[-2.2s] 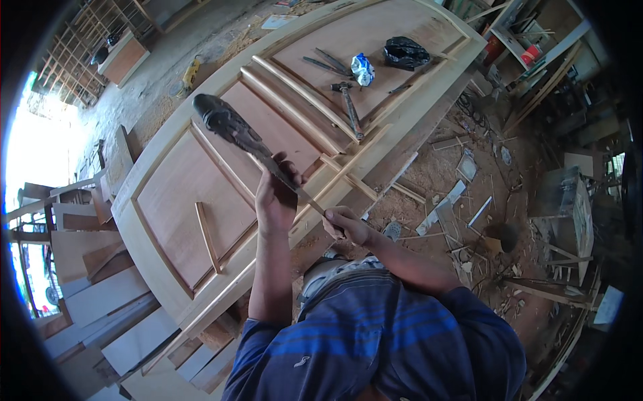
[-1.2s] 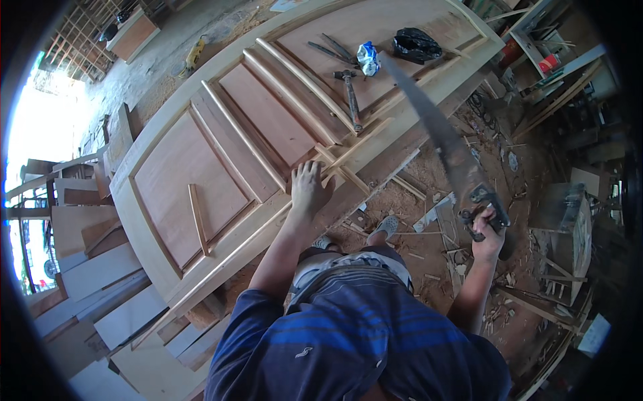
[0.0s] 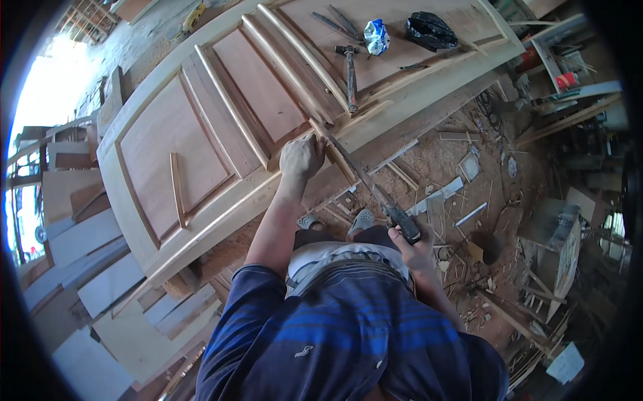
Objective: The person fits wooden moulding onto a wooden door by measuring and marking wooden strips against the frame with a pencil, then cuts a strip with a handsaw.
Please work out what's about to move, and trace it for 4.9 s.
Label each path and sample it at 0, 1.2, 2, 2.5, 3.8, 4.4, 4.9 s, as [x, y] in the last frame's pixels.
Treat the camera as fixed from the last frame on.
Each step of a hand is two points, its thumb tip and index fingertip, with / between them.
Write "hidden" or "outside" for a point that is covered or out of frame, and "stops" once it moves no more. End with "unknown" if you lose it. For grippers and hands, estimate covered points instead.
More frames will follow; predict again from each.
handsaw with dark handle: [374, 188] [358, 188] [359, 186] [351, 177] [357, 184] [336, 156] [335, 156]
long wooden moulding strip: [246, 198] [287, 183] [292, 189] [294, 193] [283, 190] stops
left hand: [323, 137]/[311, 146] [316, 141]/[303, 150] [313, 137]/[306, 146] [312, 136]/[306, 144] [306, 135]/[300, 145] stops
right hand: [391, 230]/[397, 230] [369, 228]/[377, 197] [369, 221]/[376, 192] [360, 207]/[366, 182] [369, 217]/[374, 191] [350, 190]/[356, 168] [348, 186]/[352, 166]

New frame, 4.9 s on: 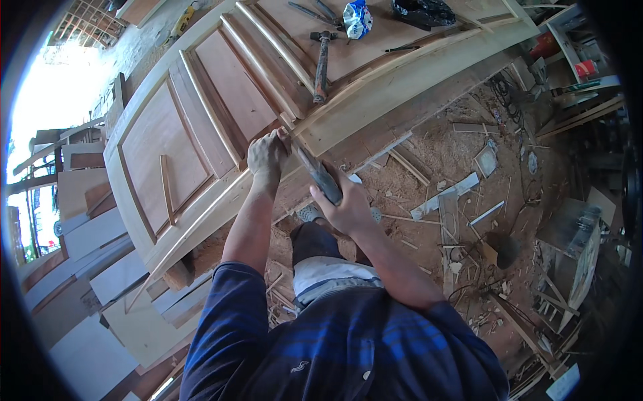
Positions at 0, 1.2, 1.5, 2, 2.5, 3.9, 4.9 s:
handsaw with dark handle: [303, 155] [349, 199] [309, 150] [311, 154] [319, 156] [318, 152] [303, 143]
right hand: [316, 189]/[326, 165] [367, 243]/[371, 219] [322, 187]/[328, 168] [327, 190]/[334, 169] [339, 198]/[343, 179] [340, 191]/[345, 171] [319, 177]/[326, 158]

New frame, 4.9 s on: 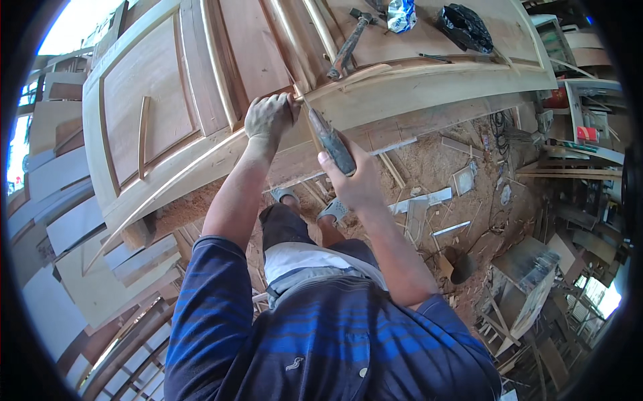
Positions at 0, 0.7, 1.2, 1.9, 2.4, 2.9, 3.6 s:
handsaw with dark handle: [316, 120] [359, 195] [360, 196] [334, 147] [332, 139] [329, 141] [292, 36]
long wooden moulding strip: [206, 155] [212, 153] [211, 152] [209, 152] [208, 154] [207, 153] [194, 161]
right hand: [326, 162]/[335, 142] [367, 235]/[374, 209] [369, 240]/[378, 213] [345, 186]/[352, 164] [341, 176]/[347, 157] [340, 178]/[345, 161] [312, 88]/[324, 53]

